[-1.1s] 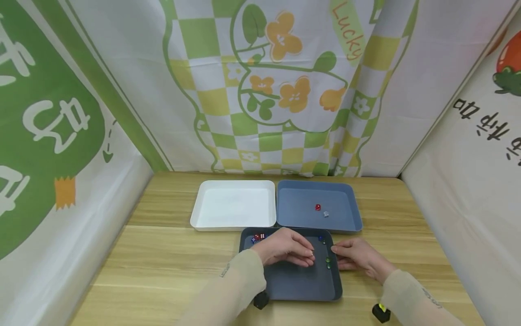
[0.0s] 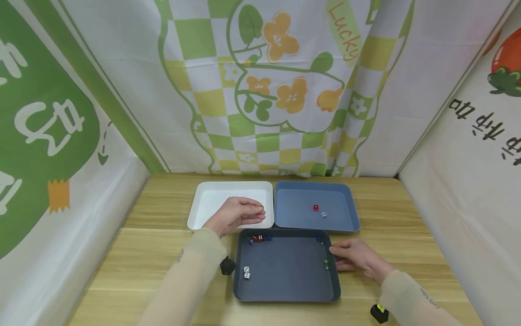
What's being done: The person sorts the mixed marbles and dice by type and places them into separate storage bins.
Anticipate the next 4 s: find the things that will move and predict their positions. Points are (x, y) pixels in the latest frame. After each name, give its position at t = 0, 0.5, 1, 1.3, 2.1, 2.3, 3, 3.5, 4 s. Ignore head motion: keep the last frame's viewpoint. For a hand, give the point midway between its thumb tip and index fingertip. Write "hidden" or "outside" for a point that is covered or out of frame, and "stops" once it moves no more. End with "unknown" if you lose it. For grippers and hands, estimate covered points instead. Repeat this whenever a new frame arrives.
left hand: (255, 207) (240, 204) (234, 204) (234, 207) (231, 212) (228, 211) (240, 200) (272, 207) (296, 229)

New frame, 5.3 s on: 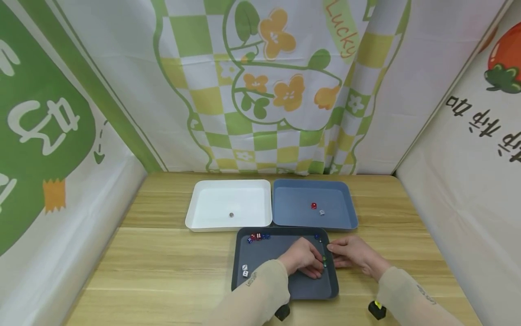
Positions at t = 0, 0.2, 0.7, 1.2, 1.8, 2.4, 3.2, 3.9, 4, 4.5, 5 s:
teal glass marble: (325, 265) hidden hidden hidden hidden hidden hidden hidden hidden hidden (241, 208)
left hand: (315, 263) (316, 264) (318, 266) (318, 266) (310, 250) (285, 224) (246, 199) (239, 200) (239, 201) (236, 201) (235, 199)

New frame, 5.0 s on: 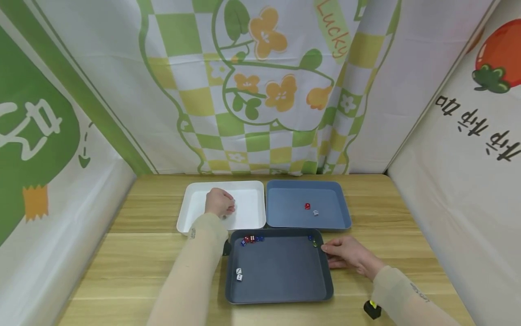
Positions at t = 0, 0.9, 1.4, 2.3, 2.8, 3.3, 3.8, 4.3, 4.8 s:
teal glass marble: (234, 213) (257, 192) stops
left hand: (228, 201) (228, 197) (230, 194) (246, 194) (259, 202) (272, 212) (280, 219) (286, 226) (291, 232)

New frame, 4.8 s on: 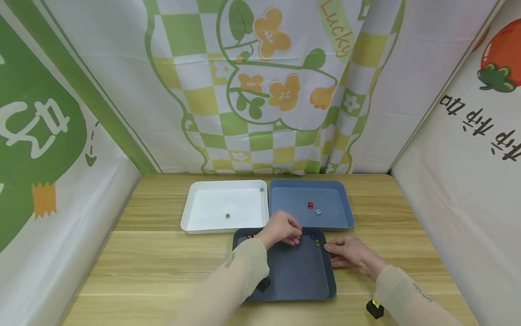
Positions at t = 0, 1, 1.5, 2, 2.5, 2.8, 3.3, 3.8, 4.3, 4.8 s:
left hand: (294, 231) (302, 238) (306, 241) (308, 242) (309, 243) (308, 241) (311, 243) (310, 247) (311, 245) (304, 234)

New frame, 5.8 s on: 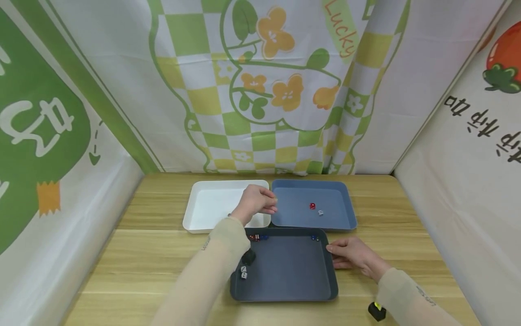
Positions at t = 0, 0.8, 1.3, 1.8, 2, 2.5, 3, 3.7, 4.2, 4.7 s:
left hand: (270, 198) (248, 191) (239, 190) (231, 192) (229, 194) (227, 195) (227, 193) (235, 191) (246, 191) (270, 196)

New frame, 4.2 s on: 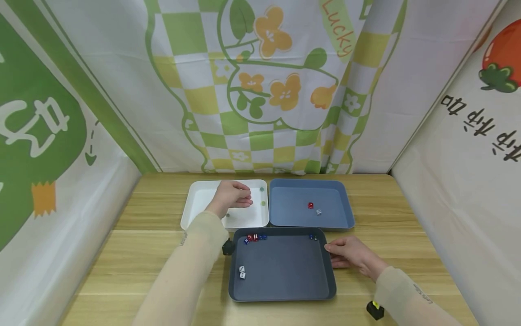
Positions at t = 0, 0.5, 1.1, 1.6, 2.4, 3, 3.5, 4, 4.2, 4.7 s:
left hand: (244, 190) (268, 196) (289, 211) (295, 220) (299, 232) (301, 236) (305, 237) (309, 240) (311, 242) (312, 243)

